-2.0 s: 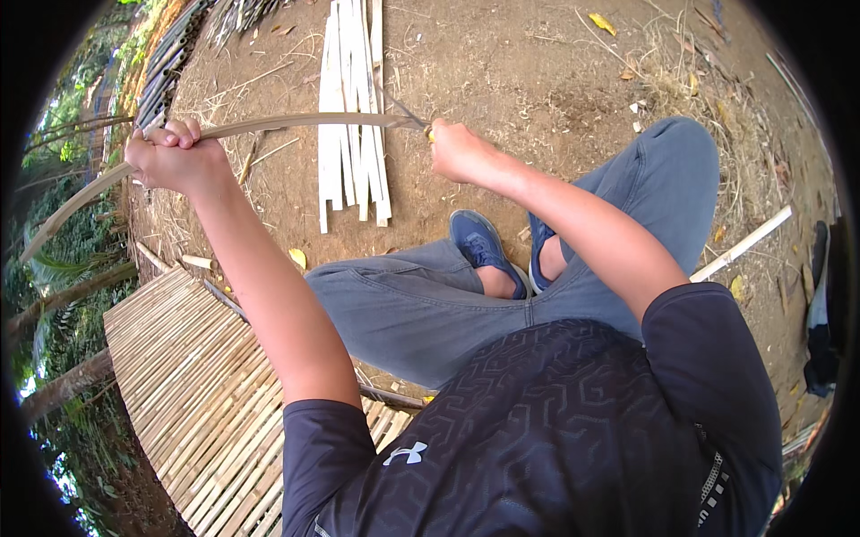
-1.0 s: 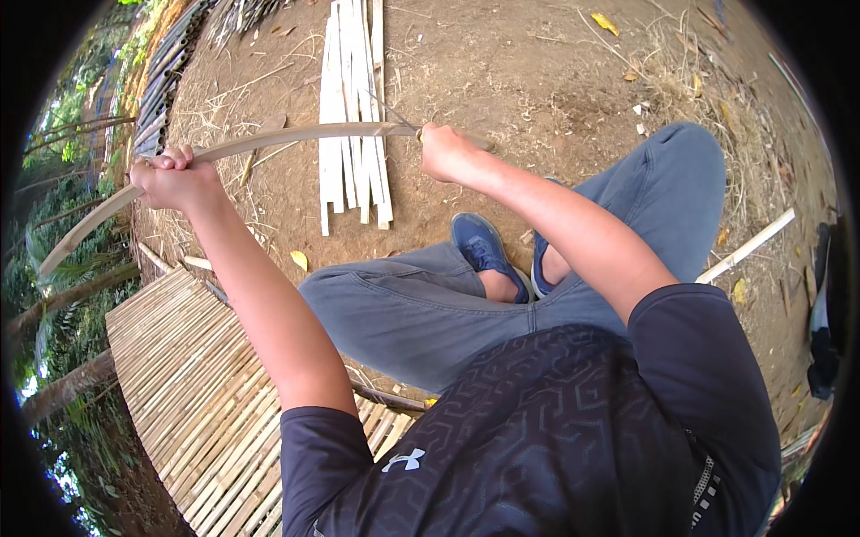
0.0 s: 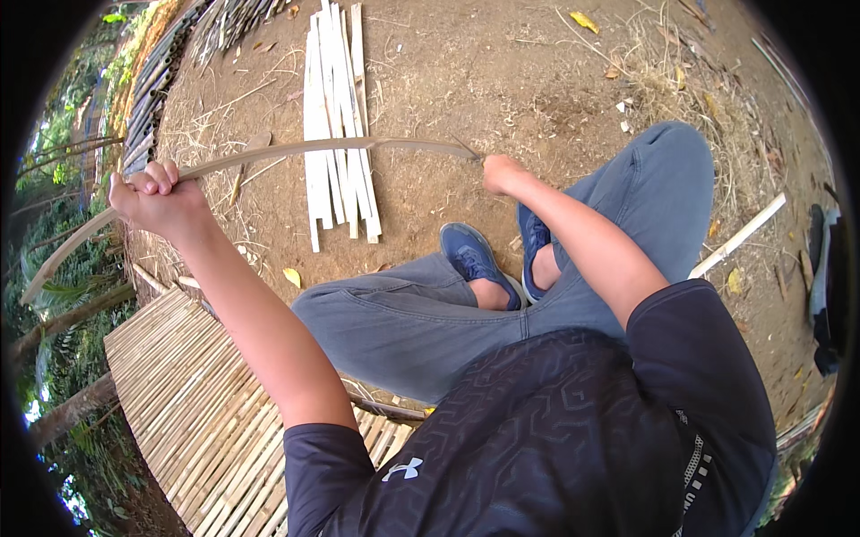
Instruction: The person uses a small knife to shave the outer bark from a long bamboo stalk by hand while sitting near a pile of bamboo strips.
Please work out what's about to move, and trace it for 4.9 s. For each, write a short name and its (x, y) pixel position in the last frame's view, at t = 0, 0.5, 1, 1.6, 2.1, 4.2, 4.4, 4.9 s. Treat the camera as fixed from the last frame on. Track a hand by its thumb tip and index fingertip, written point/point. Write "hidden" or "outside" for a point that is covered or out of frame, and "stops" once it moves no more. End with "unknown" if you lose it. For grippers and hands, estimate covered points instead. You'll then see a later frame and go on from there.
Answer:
long bamboo strip with dark bark: (262, 153) (228, 164) (237, 162) (246, 177) (258, 175) (248, 190) (241, 185) (251, 202)
small yellow-handled knife: (477, 157) (484, 125) (414, 156) (392, 162) (421, 155) (503, 93) (492, 104) (427, 155)
left hand: (113, 178)/(141, 193) (115, 209)/(115, 194) (109, 192)/(135, 167) (126, 206)/(148, 197) (129, 210)/(150, 207) (133, 229)/(145, 216) (131, 220)/(146, 203) (131, 250)/(159, 214)
right hand: (487, 179)/(486, 169) (484, 147)/(490, 145) (428, 175)/(434, 161) (430, 177)/(425, 170) (440, 176)/(436, 170) (508, 113)/(515, 120) (492, 123)/(501, 121) (441, 173)/(444, 164)

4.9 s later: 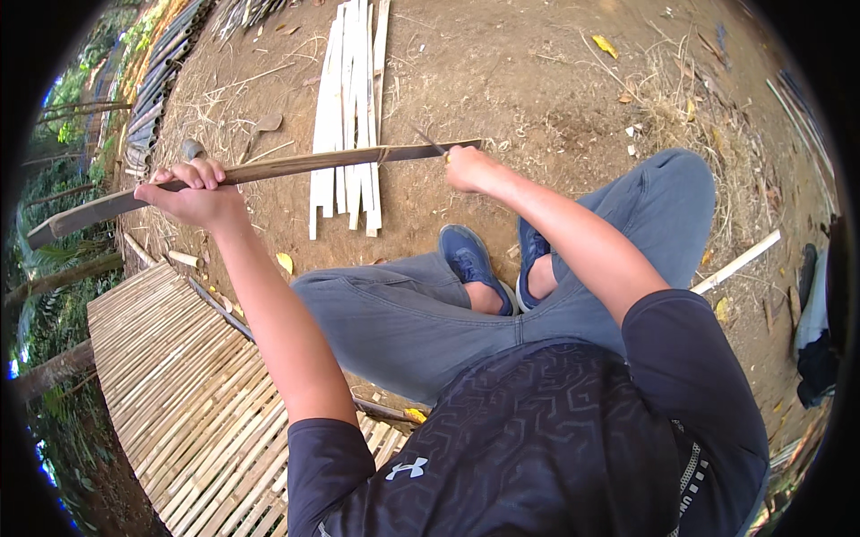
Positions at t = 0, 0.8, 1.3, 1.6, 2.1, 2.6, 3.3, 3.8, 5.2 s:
long bamboo strip with dark bark: (266, 169) (290, 175) (296, 184) (296, 180) (300, 171) (298, 177) (300, 177) (300, 175) (298, 184)
small yellow-handled knife: (442, 152) (434, 158) (446, 163) (471, 152) (507, 154) (493, 156) (496, 153) (503, 152) (460, 160)
left hand: (134, 200)/(170, 167) (141, 219)/(170, 192) (144, 236)/(173, 208) (140, 234)/(171, 204) (137, 230)/(169, 201) (141, 214)/(171, 196) (141, 223)/(173, 201) (143, 218)/(176, 191) (170, 209)/(184, 221)
right hand: (454, 171)/(457, 164) (460, 172)/(458, 170) (473, 172)/(469, 169) (489, 164)/(487, 163) (500, 173)/(501, 167) (492, 173)/(492, 165) (496, 168)/(494, 164) (504, 167)/(506, 168) (472, 174)/(471, 173)

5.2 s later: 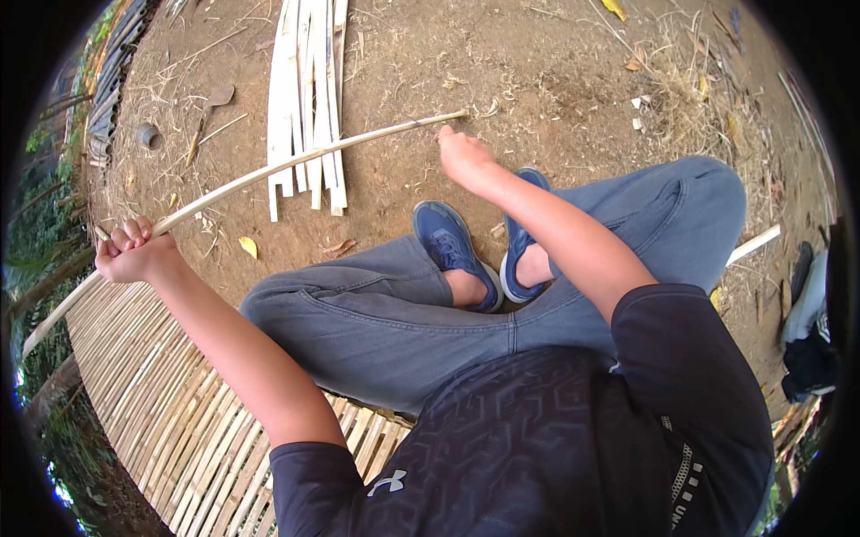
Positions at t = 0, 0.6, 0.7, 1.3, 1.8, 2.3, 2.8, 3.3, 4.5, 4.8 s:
small yellow-handled knife: (434, 132) (416, 139) (442, 130) (446, 133) (437, 132) (471, 128) (483, 132) (469, 129) (474, 122) (477, 122)
left hand: (105, 243)/(121, 253) (101, 251)/(118, 263) (102, 250)/(120, 262) (100, 251)/(118, 263) (96, 248)/(116, 263) (92, 246)/(111, 262) (97, 249)/(116, 265) (97, 253)/(117, 267) (137, 250)/(159, 231) (135, 253)/(162, 232)
right hand: (450, 147)/(448, 145) (443, 149)/(443, 149) (456, 142)/(456, 142) (460, 145)/(460, 142) (470, 142)/(470, 141) (477, 140)/(477, 139) (476, 142)/(479, 139) (487, 156)/(487, 148) (471, 135)/(472, 136) (478, 137)/(484, 136)

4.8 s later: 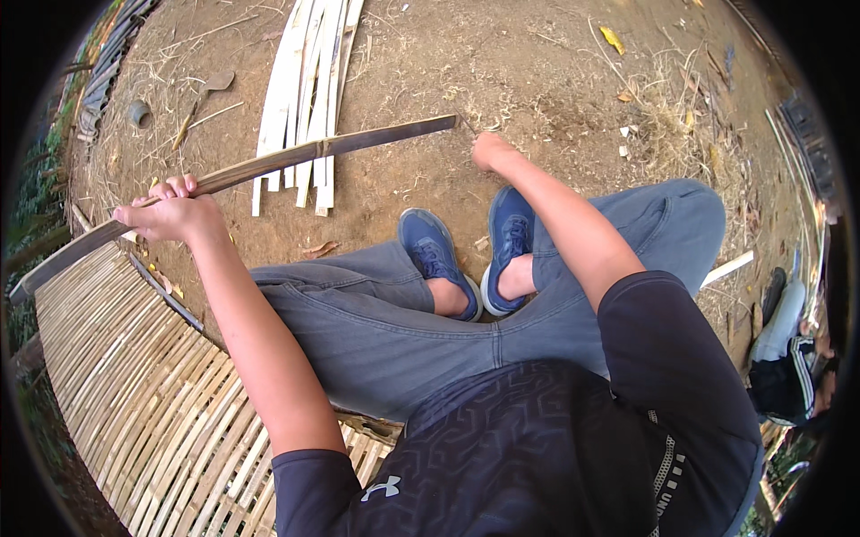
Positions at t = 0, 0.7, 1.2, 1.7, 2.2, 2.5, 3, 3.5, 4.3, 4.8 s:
long bamboo strip with dark bark: (242, 172) (263, 165) (215, 191) (217, 179) (219, 185) (208, 198) (192, 194) (191, 206) (203, 200) (209, 199)
small yellow-handled knife: (473, 134) (454, 136) (522, 144) (522, 144) (522, 144) (522, 144) (522, 144) (517, 150) (484, 114) (405, 157)
left hand: (115, 220)/(147, 202) (117, 215)/(147, 195) (118, 228)/(149, 208) (128, 215)/(160, 201) (131, 211)/(160, 201) (124, 225)/(153, 208) (130, 231)/(156, 198) (123, 236)/(156, 196) (129, 218)/(160, 208) (135, 211)/(159, 218)
right hand: (471, 150)/(475, 150) (455, 140)/(473, 137) (467, 151)/(479, 121) (423, 137)/(420, 120) (438, 157)/(441, 135) (428, 174)/(426, 162) (416, 158)/(414, 150) (487, 136)/(506, 124) (482, 120)/(482, 133) (418, 161)/(435, 155)

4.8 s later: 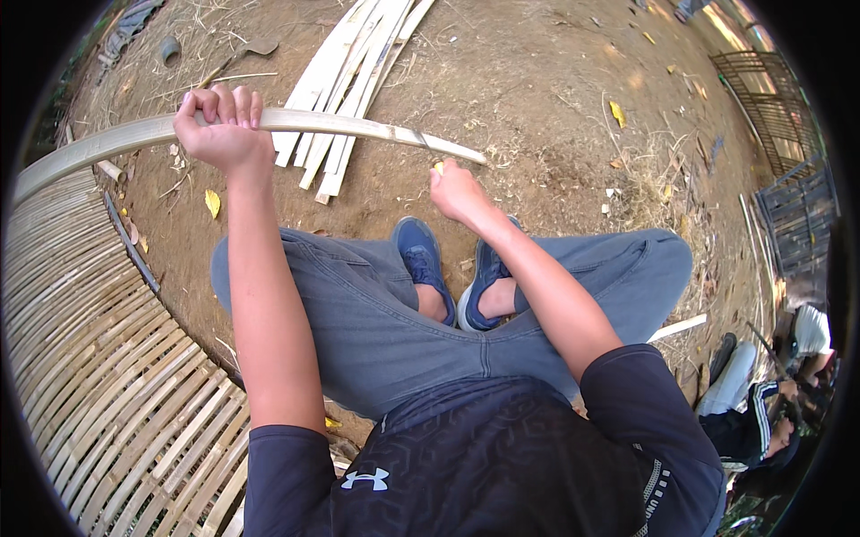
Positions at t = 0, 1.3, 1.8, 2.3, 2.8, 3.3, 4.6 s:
long bamboo strip with dark bark: (269, 119) (289, 112) (296, 109) (298, 113) (306, 118) (316, 115) (261, 135)
small yellow-handled knife: (435, 161) (475, 168) (491, 173) (444, 154) (456, 157) (483, 166) (554, 146)
left hand: (190, 95)/(210, 114) (183, 96)/(202, 115) (186, 88)/(205, 111) (185, 92)/(204, 116) (181, 100)/(199, 124) (178, 96)/(195, 122) (149, 122)/(162, 141)
right hand: (439, 171)/(452, 171) (463, 186)/(469, 184) (473, 186)/(478, 187) (439, 168)/(443, 172) (443, 172)/(447, 172) (465, 181)/(468, 182) (557, 159)/(565, 146)

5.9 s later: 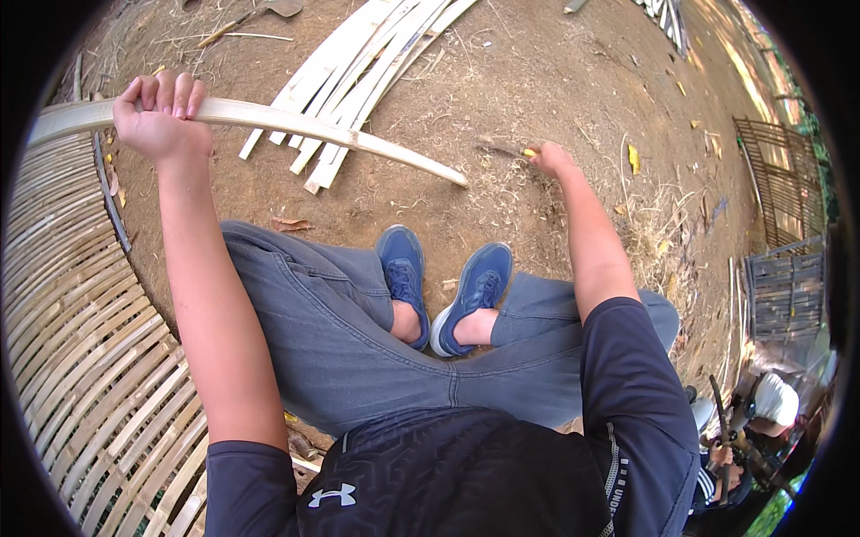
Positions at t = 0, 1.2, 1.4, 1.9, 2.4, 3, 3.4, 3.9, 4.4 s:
long bamboo strip with dark bark: (255, 115) (279, 118) (277, 123) (260, 120) (261, 119) (258, 119) (256, 119) (270, 121) (267, 122)
small yellow-handled knife: (524, 153) (539, 176) (501, 212) (476, 225) stops
right hand: (532, 159)/(529, 149) (548, 185)/(543, 173) (509, 221)/(505, 210) (525, 173)/(553, 173) (492, 192)/(491, 180) (471, 189)/(461, 160) (486, 186)/(481, 182) (627, 180)/(630, 170) (701, 217)/(703, 204)

